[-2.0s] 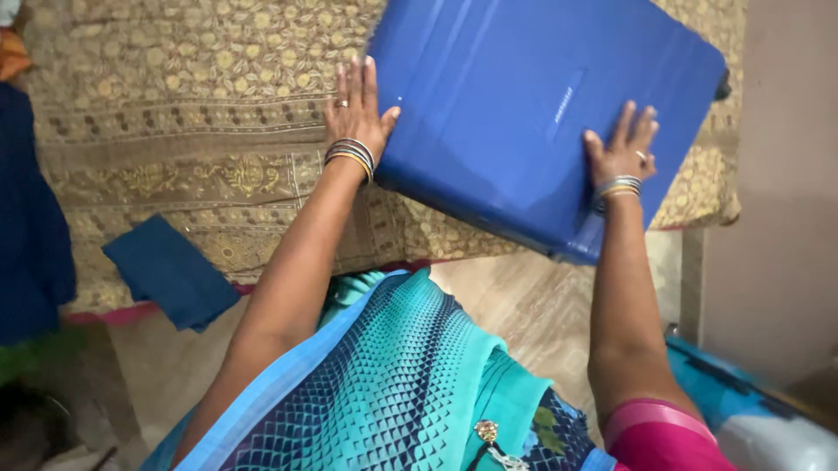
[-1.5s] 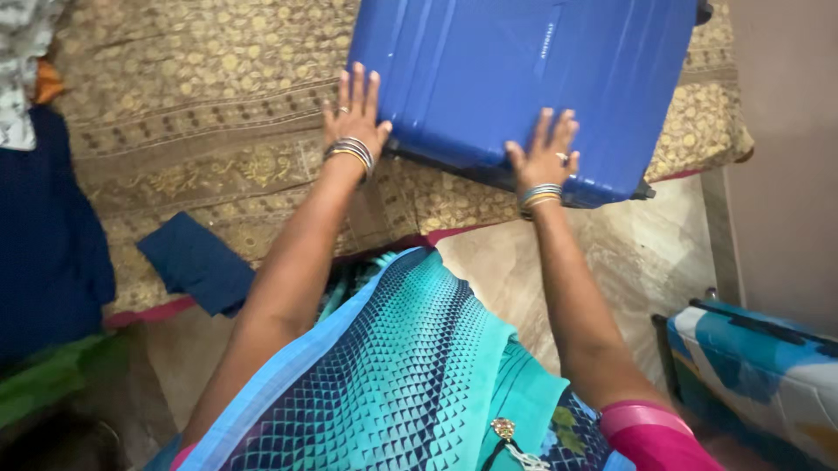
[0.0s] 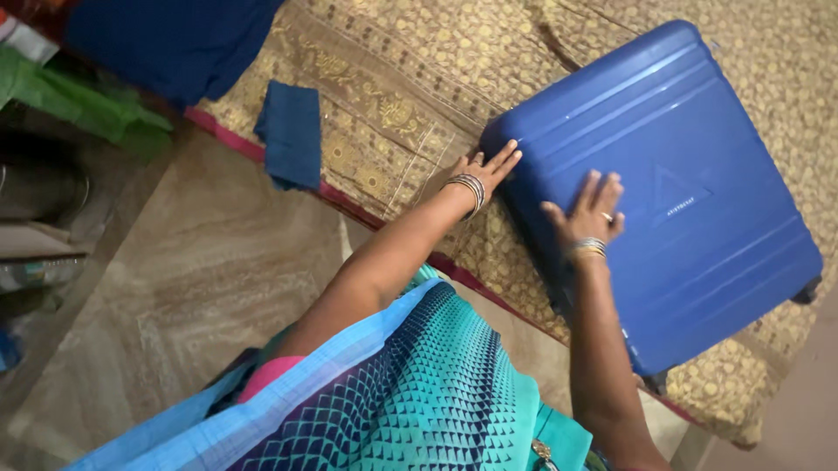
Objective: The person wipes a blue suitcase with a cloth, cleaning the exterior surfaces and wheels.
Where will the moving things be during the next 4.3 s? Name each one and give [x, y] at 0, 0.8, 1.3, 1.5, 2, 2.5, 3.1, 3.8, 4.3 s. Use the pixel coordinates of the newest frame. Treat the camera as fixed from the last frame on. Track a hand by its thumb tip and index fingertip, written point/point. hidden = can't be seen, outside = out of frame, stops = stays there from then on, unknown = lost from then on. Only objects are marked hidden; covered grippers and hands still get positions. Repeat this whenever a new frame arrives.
left hand: [486, 183]/[519, 151] [386, 210]/[377, 167] [271, 234]/[238, 201] [225, 250]/[183, 224] [153, 272]/[97, 261] [92, 237]/[52, 224] [29, 217]/outside outside outside
right hand: [546, 206]/[597, 176] [414, 199]/[411, 165] [305, 207]/[282, 189] [261, 221]/[238, 204] [160, 249]/[132, 238] [83, 214]/[63, 206] outside outside outside

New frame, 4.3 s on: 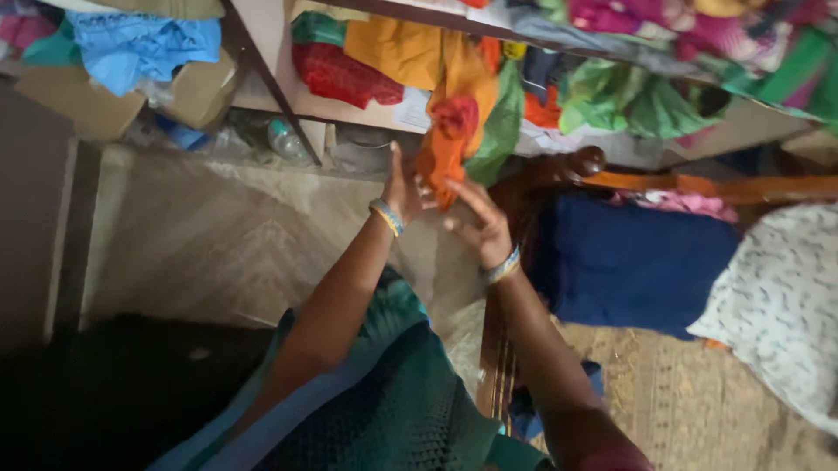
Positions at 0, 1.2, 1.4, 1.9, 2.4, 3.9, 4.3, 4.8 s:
orange cloth: [452, 131] outside outside outside outside outside outside outside
left hand: [397, 143]/[426, 148] outside outside outside outside outside outside outside
right hand: [446, 224]/[453, 183] [529, 456]/[549, 431] outside outside outside outside outside outside

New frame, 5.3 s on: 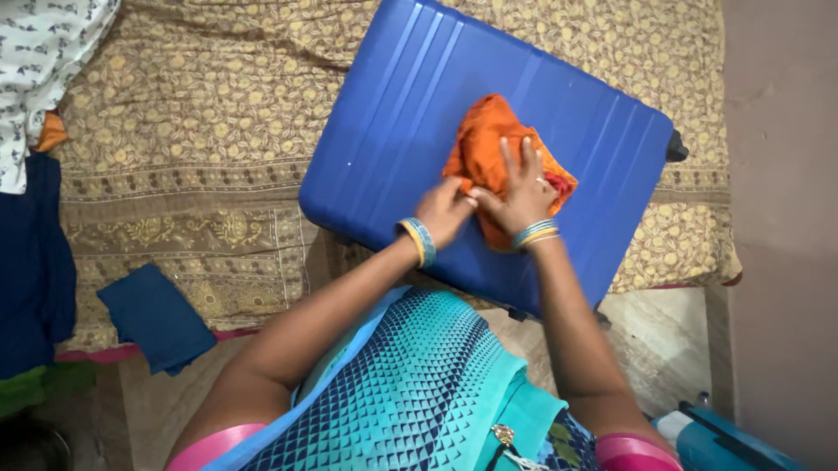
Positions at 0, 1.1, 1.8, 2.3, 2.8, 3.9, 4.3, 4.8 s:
orange cloth: [504, 164] [372, 125] [643, 137] [380, 171] [540, 230] [354, 232] [491, 308] [452, 287]
left hand: [473, 198]/[466, 184] [372, 213]/[333, 144] [370, 210]/[316, 139] [348, 208]/[338, 162] [321, 212]/[319, 170] [288, 185]/[307, 183] [312, 201]/[325, 218] [341, 231]/[346, 233]
right hand: [478, 191]/[507, 137] [361, 157]/[355, 98] [620, 153]/[661, 133] [370, 206]/[376, 160] [518, 256]/[547, 224] [371, 269]/[357, 252] [497, 320]/[512, 309] [463, 292]/[460, 290]

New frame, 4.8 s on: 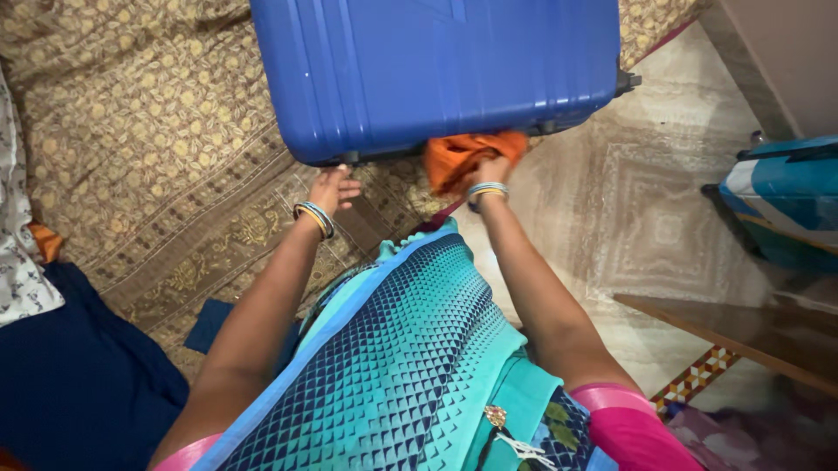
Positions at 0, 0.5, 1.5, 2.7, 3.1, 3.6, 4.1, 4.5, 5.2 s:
orange cloth: [471, 157] [355, 181] [536, 58] outside outside outside [592, 39] outside outside
left hand: [343, 167]/[349, 170] [318, 162]/[349, 156] [494, 76]/[482, 55] [590, 37]/outside [590, 38]/outside [588, 44]/outside [532, 126]/[509, 60] [538, 123]/[515, 63] [537, 125]/[490, 70]
right hand: [484, 154]/[480, 155] [382, 179]/[373, 171] [595, 41]/[628, 11] outside outside [610, 7]/outside [575, 107]/[555, 78] outside [543, 64]/[521, 40]

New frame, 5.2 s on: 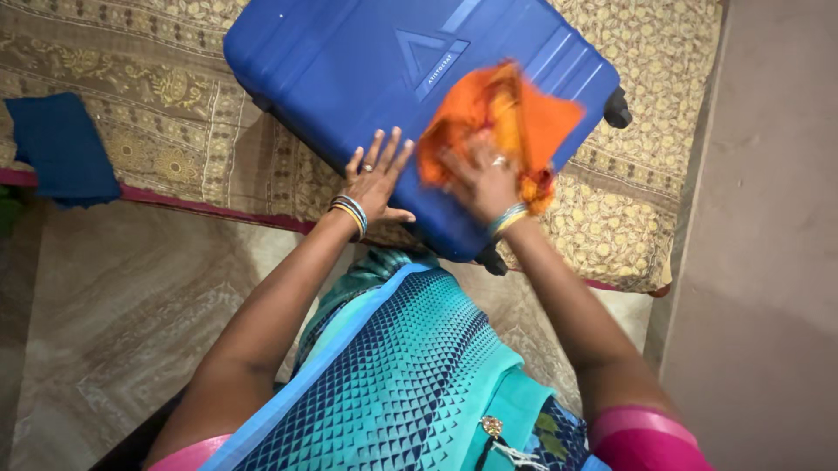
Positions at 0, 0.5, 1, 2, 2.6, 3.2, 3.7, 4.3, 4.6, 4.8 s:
orange cloth: [498, 133] [479, 116] [533, 21] [545, 94] outside outside outside [283, 11] [254, 43] [268, 68]
left hand: [408, 221]/[406, 147] [378, 208]/[375, 147] [350, 196]/[361, 145] [298, 123]/[288, 58] [299, 117]/[283, 49] [281, 89]/[225, 41] [282, 95]/[230, 52] [262, 131]/[228, 105] [243, 141]/[217, 112] [243, 142]/[224, 115]
right hand: [450, 186]/[446, 151] [453, 157]/[443, 129] [467, 40]/outside [496, 99]/[528, 69] outside outside outside [232, 68]/[253, 50] [229, 90]/[226, 80] [252, 118]/[246, 110]

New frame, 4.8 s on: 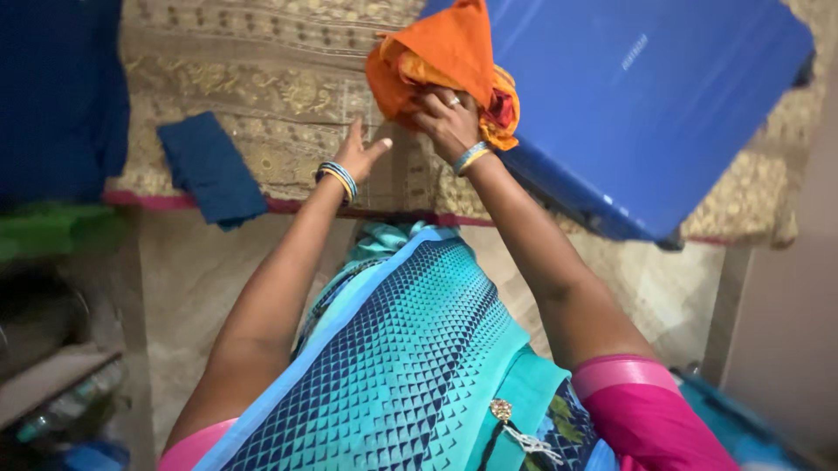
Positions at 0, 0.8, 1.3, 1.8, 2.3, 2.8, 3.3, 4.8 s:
orange cloth: [443, 72] [587, 211] [470, 143] [504, 181] [480, 173] [461, 188] [612, 249] [514, 209]
left hand: [387, 145]/[357, 117] [425, 137]/[411, 78] [428, 157]/[417, 111] [482, 161]/[475, 142] [464, 159]/[478, 158] [446, 178]/[456, 163] [484, 147]/[515, 101] [460, 147]/[488, 121]
right hand: [425, 125]/[417, 117] [554, 212]/[565, 199] [439, 158]/[446, 135] [487, 197]/[487, 175] [481, 192]/[510, 158] [470, 200]/[481, 197] [609, 242]/[627, 253] [525, 194]/[529, 191]

